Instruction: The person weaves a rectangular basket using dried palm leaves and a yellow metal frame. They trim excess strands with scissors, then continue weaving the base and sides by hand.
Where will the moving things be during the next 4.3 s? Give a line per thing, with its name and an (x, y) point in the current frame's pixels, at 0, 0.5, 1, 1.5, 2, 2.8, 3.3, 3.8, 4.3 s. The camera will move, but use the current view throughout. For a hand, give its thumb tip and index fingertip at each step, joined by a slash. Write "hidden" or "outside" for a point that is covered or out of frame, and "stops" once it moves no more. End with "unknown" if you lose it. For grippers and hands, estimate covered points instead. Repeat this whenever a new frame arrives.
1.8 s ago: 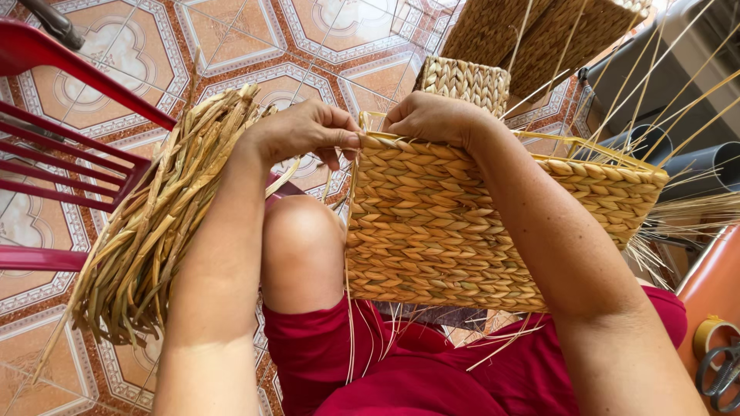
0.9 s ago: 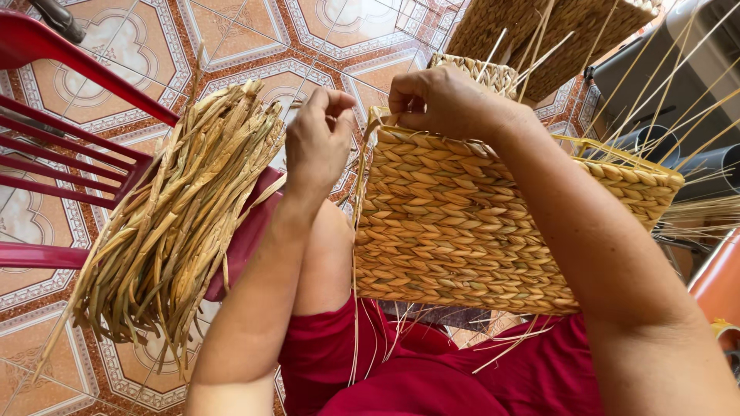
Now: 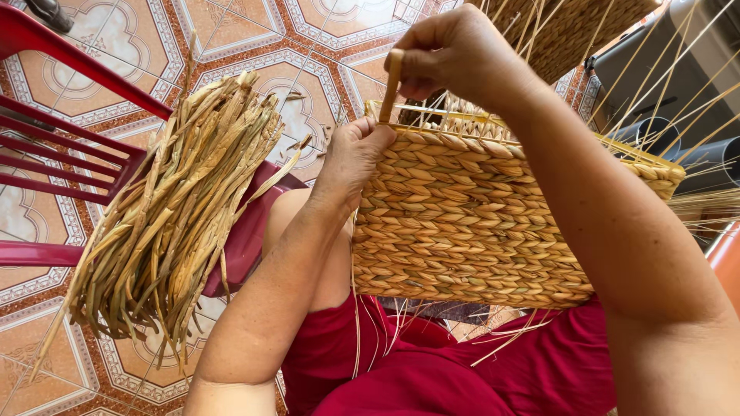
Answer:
dried palm leaf strand: (392, 83) (402, 88) (397, 91) (398, 92) (381, 119) (424, 166) (419, 170) (405, 167) (400, 154)
left hand: (393, 131)/(399, 133) (395, 134)/(388, 141) (397, 135)/(370, 127) (400, 136)/(389, 132) (378, 127)/(373, 106) (409, 127)/(412, 129) (409, 135)/(399, 135) (397, 133)/(406, 138) (383, 108)/(406, 123)
right hand: (396, 56)/(395, 66) (411, 74)/(410, 85) (398, 115)/(388, 103) (395, 119)/(381, 104) (390, 110)/(388, 107) (469, 163)/(477, 151) (428, 144)/(442, 141) (418, 143)/(426, 139) (415, 167)/(414, 138)

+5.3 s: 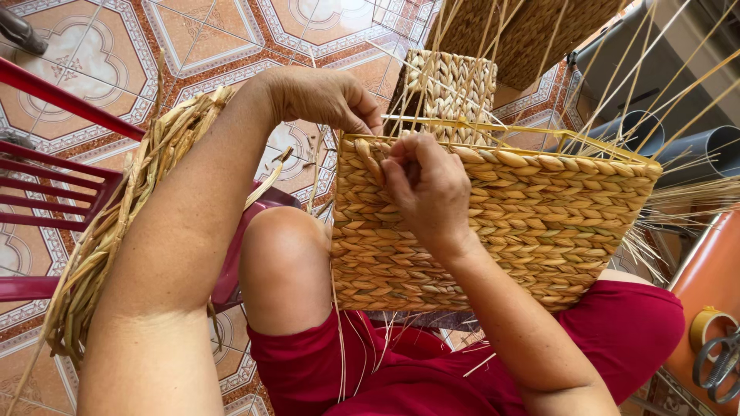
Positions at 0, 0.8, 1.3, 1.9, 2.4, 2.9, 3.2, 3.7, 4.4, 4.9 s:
woven basket with yellow metal frame: (476, 224) (476, 228) (477, 225) (478, 225) (454, 208) (431, 208) (460, 209) (471, 201) (486, 200) (476, 200)
black-handled scissors: (723, 358) (723, 358) (723, 358) (723, 358) (723, 358) (736, 317) outside (723, 408) (566, 285) (506, 307)
left hand: (374, 143)/(376, 147) (370, 147)/(398, 145) (385, 138)/(382, 144) (409, 142)/(412, 143) (305, 167)/(299, 180) (339, 174)/(349, 164) (324, 148)/(332, 157) (325, 126)/(335, 136) (386, 162)/(380, 159) (454, 251)/(450, 246)
right hand: (388, 160)/(399, 155) (631, 194)/(639, 196) (670, 204)/(678, 200) (647, 198)/(657, 193) outside (704, 343)/(729, 340) (716, 349)/outside (723, 375)/(726, 376) (544, 291)/(570, 263) (512, 329)/(518, 294)

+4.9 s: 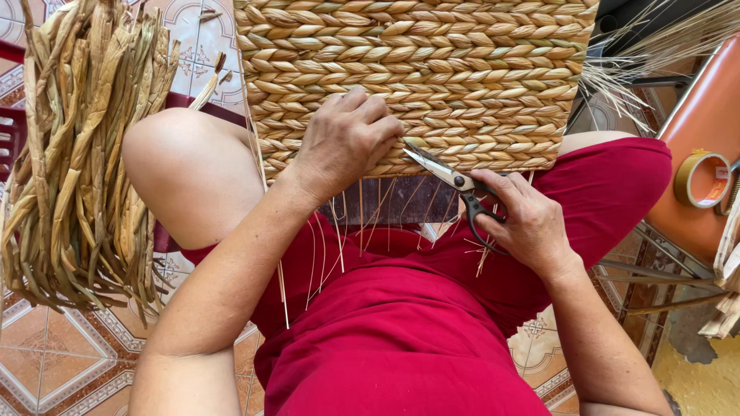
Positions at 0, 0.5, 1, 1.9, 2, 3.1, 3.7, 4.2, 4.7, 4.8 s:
black-handled scissors: (462, 184) (459, 178) (456, 180) (447, 181) (438, 183) (601, 158) (614, 143) (656, 185) (636, 209) (629, 210)
left hand: (398, 136)/(392, 131) (402, 129)/(396, 130) (406, 127)/(397, 128) (350, 168)/(345, 151) (348, 163)/(339, 154) (230, 70)/(206, 50) (243, 66)/(269, 54) unknown
right hand: (479, 212)/(478, 171) (476, 210)/(470, 163) (471, 210)/(464, 165) (461, 210)/(456, 164) (454, 211)/(445, 166) (570, 165)/(597, 128) (595, 151)/(604, 119) (639, 200)/(634, 164) (621, 224)/(611, 192) (617, 223)/(605, 191)

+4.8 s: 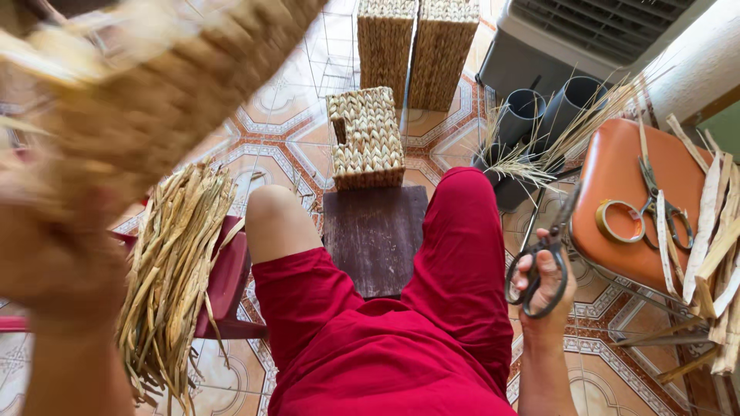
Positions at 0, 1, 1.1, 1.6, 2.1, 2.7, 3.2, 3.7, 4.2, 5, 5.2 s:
woven basket with yellow metal frame: (127, 87) (343, 301) (337, 293) (356, 274) (372, 222) (380, 210) stops
black-handled scissors: (553, 243) (506, 235) (512, 222) (590, 203) (555, 253) (529, 281) (398, 215) (368, 208) (341, 201) (347, 202) (349, 200)
left hand: (134, 169)/(94, 134) (243, 392)/(252, 378) (215, 385)/(217, 372) (218, 322)/(246, 314) (286, 258)/(282, 249) (269, 220)/(270, 210) (231, 201)/(233, 194) (286, 189)/(285, 175) (286, 178)/(289, 174) (296, 173)/(292, 174) (298, 172)/(293, 174)
right hand: (548, 254)/(542, 234) (495, 216)/(494, 205) (496, 213)/(493, 206) (569, 236)/(564, 205) (531, 250)/(549, 218) (535, 295)/(529, 256) (419, 239)/(397, 203) (388, 232)/(368, 194) (361, 225)/(337, 190) (368, 227)/(345, 191) (370, 227)/(347, 189)

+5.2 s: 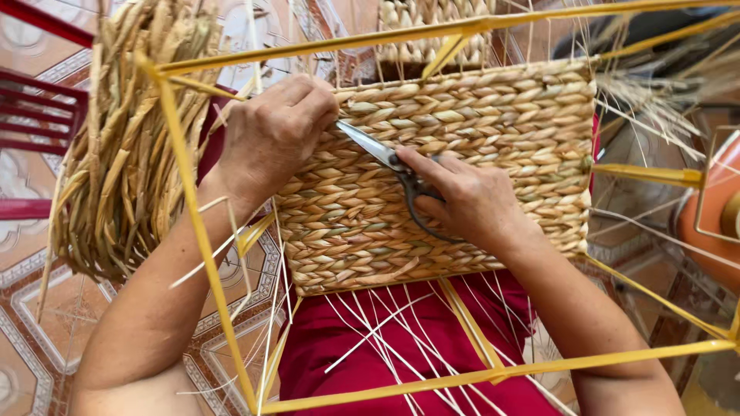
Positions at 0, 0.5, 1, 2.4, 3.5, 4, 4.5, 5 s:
black-handled scissors: (399, 164) (403, 162) (486, 175) (512, 212) (507, 228) (550, 207) (547, 202) (542, 199)
left hand: (330, 108)/(322, 111) (335, 117)/(329, 115) (359, 114)/(366, 114) (423, 140)/(426, 137) (412, 173)/(439, 164) (481, 158)/(478, 142) (501, 144)/(489, 141) (509, 139)/(502, 133)
right hand: (419, 205)/(401, 150) (421, 203)/(406, 147) (469, 220)/(492, 160) (525, 252)/(516, 195) (521, 270)/(515, 209) (538, 251)/(565, 192) (545, 246)/(558, 187) (533, 240)/(552, 184)

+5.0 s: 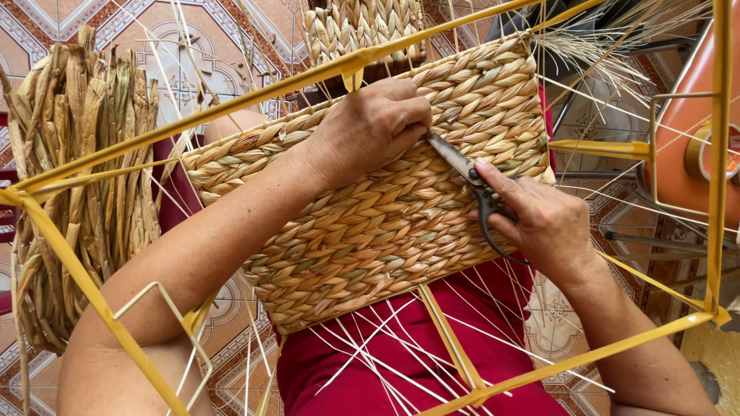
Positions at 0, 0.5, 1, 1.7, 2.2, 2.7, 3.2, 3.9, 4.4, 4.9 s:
black-handled scissors: (476, 177) (469, 186) (457, 184) (438, 190) (502, 197) (512, 207) (491, 197) (515, 211) (499, 203) (529, 238)
left hand: (427, 127)/(417, 123) (327, 125)/(333, 130) (383, 147)/(371, 139) (379, 144)/(373, 137) (433, 137)/(459, 136) (459, 151)/(457, 145) (447, 149)/(443, 143) (464, 151)/(450, 142) (465, 127)/(453, 127) (470, 158)/(523, 150)
right hand: (479, 219)/(480, 162) (473, 227)/(475, 169) (475, 226)/(459, 167) (461, 227)/(443, 173) (485, 239)/(517, 182) (495, 246)/(523, 192) (482, 239)/(500, 185) (491, 254)/(528, 197) (493, 242)/(510, 191) (499, 275)/(541, 229)

